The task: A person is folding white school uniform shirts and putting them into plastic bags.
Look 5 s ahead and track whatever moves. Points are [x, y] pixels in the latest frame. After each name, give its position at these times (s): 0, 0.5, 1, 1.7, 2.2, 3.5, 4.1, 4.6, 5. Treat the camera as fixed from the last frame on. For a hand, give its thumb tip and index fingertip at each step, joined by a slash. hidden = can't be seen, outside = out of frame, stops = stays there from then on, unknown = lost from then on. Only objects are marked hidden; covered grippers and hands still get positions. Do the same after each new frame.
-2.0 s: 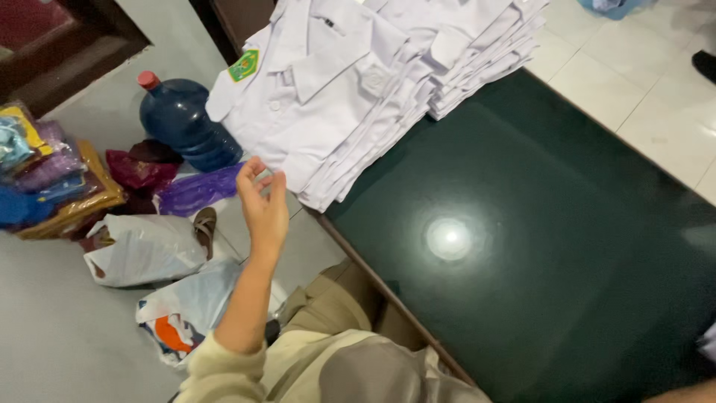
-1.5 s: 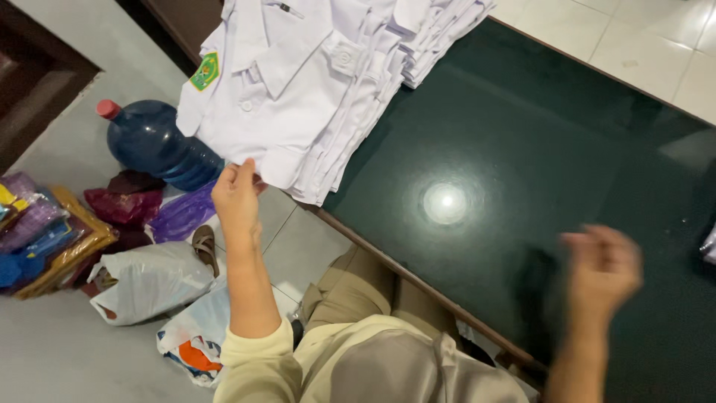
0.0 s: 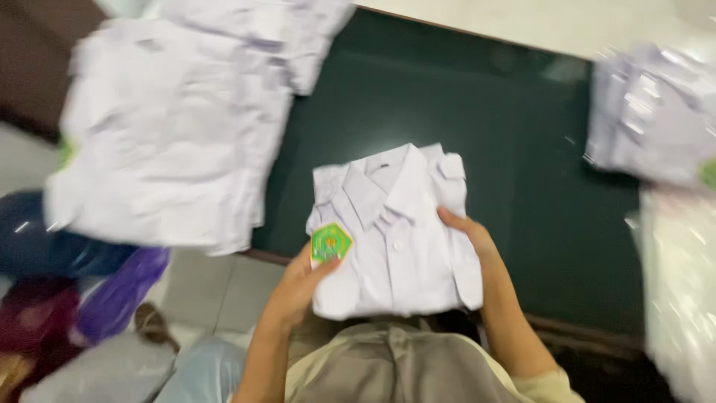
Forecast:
folded white uniform shirt with green badge: [394, 233] [465, 206] [465, 205] [478, 206] [470, 205] [481, 204] [481, 204] [462, 206] [483, 217]
clear plastic bag: hidden hidden hidden outside outside outside [461, 194] [417, 170] [379, 154]
left hand: [339, 265]/[335, 243] [408, 233]/[400, 224] [418, 163]/[405, 166] [418, 176]/[404, 166] [391, 177]/[395, 175] [383, 203]/[392, 199] [407, 238]/[396, 204] [429, 269]/[428, 223] [406, 245]/[402, 207]
right hand: [439, 217]/[435, 214] [528, 226]/[529, 221] [529, 192]/[527, 197] [532, 195]/[542, 200] [529, 193]/[535, 199] outside [437, 203]/[435, 188] [492, 223]/[540, 218] [512, 229]/[539, 228]

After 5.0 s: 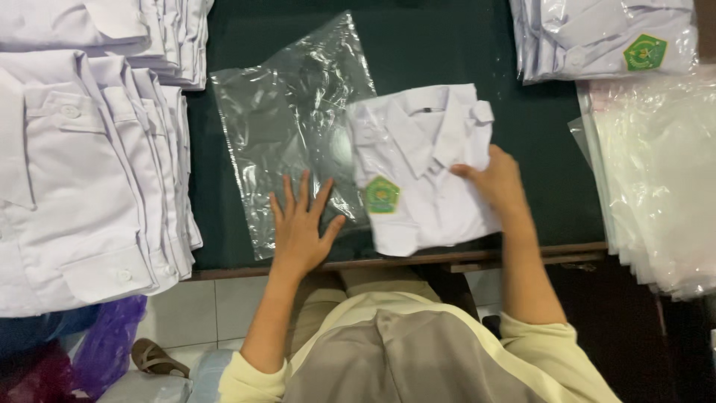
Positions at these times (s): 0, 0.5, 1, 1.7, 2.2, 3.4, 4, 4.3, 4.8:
folded white uniform shirt with green badge: [425, 168] [440, 174] [476, 184] [483, 181] [477, 177] [473, 188] [487, 205] [411, 243] [417, 222]
clear plastic bag: [296, 134] [297, 145] [297, 145] [297, 145] [297, 145] [301, 169] [303, 149] [307, 150] [331, 154]
left hand: [347, 224]/[333, 186] [402, 224]/[423, 204] [440, 187]/[406, 194] [460, 189]/[426, 171] [464, 188]/[436, 173] [342, 268]/[348, 241] [351, 220]/[354, 193] [350, 207]/[357, 181] [387, 246]/[395, 208]
right hand: [454, 174]/[481, 164] [454, 150]/[504, 132] [501, 176]/[529, 176] [493, 181]/[523, 169] [436, 236]/[487, 167] [455, 218]/[483, 177] [481, 230]/[488, 209] [428, 278]/[423, 255] [417, 252]/[418, 222]

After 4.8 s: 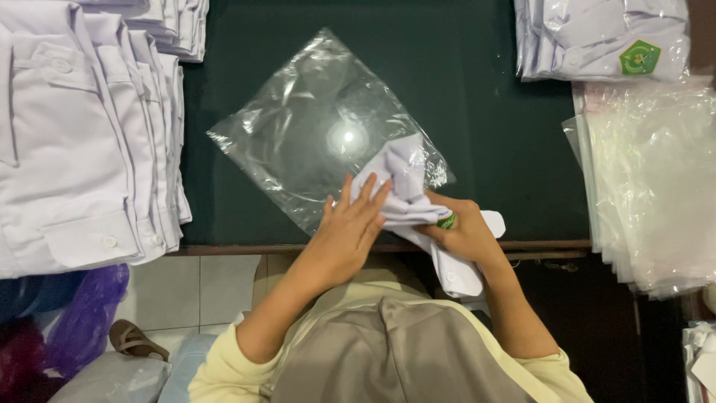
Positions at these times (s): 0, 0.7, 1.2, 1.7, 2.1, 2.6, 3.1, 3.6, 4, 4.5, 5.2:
folded white uniform shirt with green badge: [412, 207] [425, 175] [492, 172] [488, 165] [512, 183] [535, 169] [416, 156] [424, 157] stops
clear plastic bag: [330, 134] [417, 120] [489, 132] [498, 135] [510, 157] [521, 174] [425, 170] [438, 170] [436, 170] [435, 170] [431, 163]
left hand: [382, 225]/[391, 190] [468, 275]/[497, 251] [478, 263]/[490, 215] [501, 293]/[526, 276] [472, 258]/[462, 188] [427, 258]/[436, 246] [370, 194]/[379, 181] [396, 202]/[396, 205] [390, 211]/[390, 209] [376, 204]/[381, 204] [374, 199]/[369, 190]
right hand: [410, 236]/[413, 207] [443, 221]/[453, 206] [434, 167]/[436, 174] [431, 150]/[435, 156] [459, 156]/[462, 161] [493, 157]/[496, 160] [400, 165]/[419, 138] [442, 145]/[466, 121] [462, 153]/[493, 127] [394, 195]/[385, 161] [422, 264]/[409, 220]

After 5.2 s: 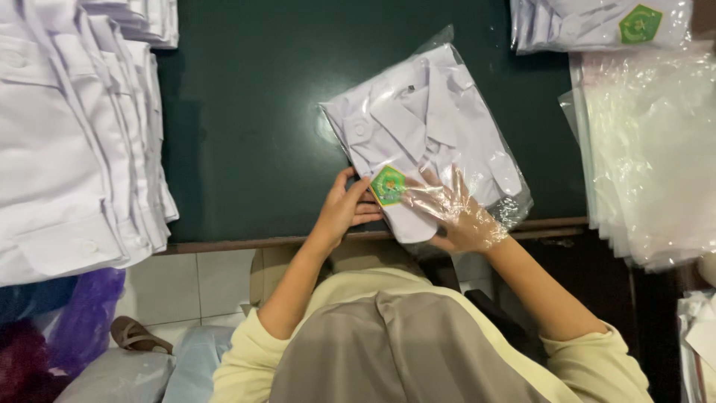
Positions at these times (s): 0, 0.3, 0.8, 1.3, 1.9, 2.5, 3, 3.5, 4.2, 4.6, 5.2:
left hand: [368, 185]/[362, 175] [364, 183]/[363, 175] [364, 183]/[364, 173] [364, 186]/[363, 174] [366, 186]/[363, 174] [365, 187]/[367, 173] [369, 186]/[367, 172] [370, 174]/[352, 160] [364, 130]/[321, 101] [440, 265]/[457, 252] [429, 258]/[449, 238]
right hand: [420, 249]/[405, 205] [432, 245]/[413, 205] [437, 228]/[416, 199] [419, 244]/[416, 211] [423, 230]/[393, 220] [442, 211]/[444, 213] [429, 227]/[420, 217] [410, 244]/[395, 206] [420, 229]/[422, 185] [419, 229]/[413, 190] [429, 198]/[416, 164]

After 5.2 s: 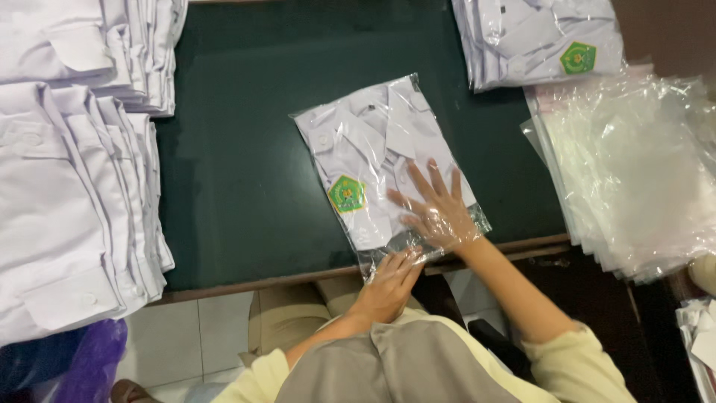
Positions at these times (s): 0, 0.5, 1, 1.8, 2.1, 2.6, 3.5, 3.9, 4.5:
folded white uniform shirt with green badge: [383, 166] [383, 166] [347, 184] [317, 167] [314, 170] [312, 173] [316, 170] stops
clear plastic bag: [387, 177] [385, 178] [347, 186] [321, 174] [319, 177] [316, 182] [318, 176] [318, 173] [320, 169]
left hand: [411, 285]/[427, 264] [337, 265]/[341, 260] [373, 270]/[377, 252] [360, 241]/[369, 213] [362, 256]/[370, 226] [353, 266]/[353, 249] [363, 264]/[364, 242] [366, 272]/[366, 239] [310, 276]/[313, 266]
right hand: [403, 228]/[388, 198] [431, 262]/[444, 215] [376, 248]/[365, 221] [370, 249]/[355, 246] [400, 269]/[385, 254] [406, 255]/[395, 252] [398, 251]/[401, 234] [394, 235]/[396, 237] [408, 202]/[408, 213]

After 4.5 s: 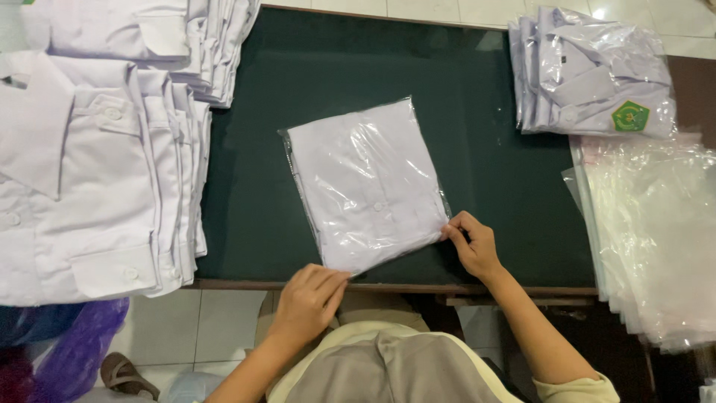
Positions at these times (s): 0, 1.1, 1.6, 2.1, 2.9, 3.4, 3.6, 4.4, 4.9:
folded white uniform shirt with green badge: [367, 185] [373, 178] [370, 179] [370, 175] [371, 220] [372, 218] [370, 218] [430, 249] [628, 34]
clear plastic bag: [367, 185] [373, 178] [370, 179] [370, 175] [371, 220] [371, 218] [370, 218] [431, 249] [629, 33]
left hand: [345, 290]/[350, 281] [415, 239]/[420, 209] [413, 243]/[418, 207] [380, 254]/[384, 216] [319, 298]/[341, 289] [317, 294]/[341, 284] [311, 296]/[342, 280] [370, 191]/[344, 208] [548, 16]/outside
right hand: [449, 232]/[447, 243] [435, 227]/[442, 228] [375, 277]/[365, 230] [426, 227]/[418, 198] [438, 280]/[414, 270] [445, 276]/[424, 274] [427, 309]/[425, 273] [544, 213]/[554, 230] [696, 76]/[680, 71]

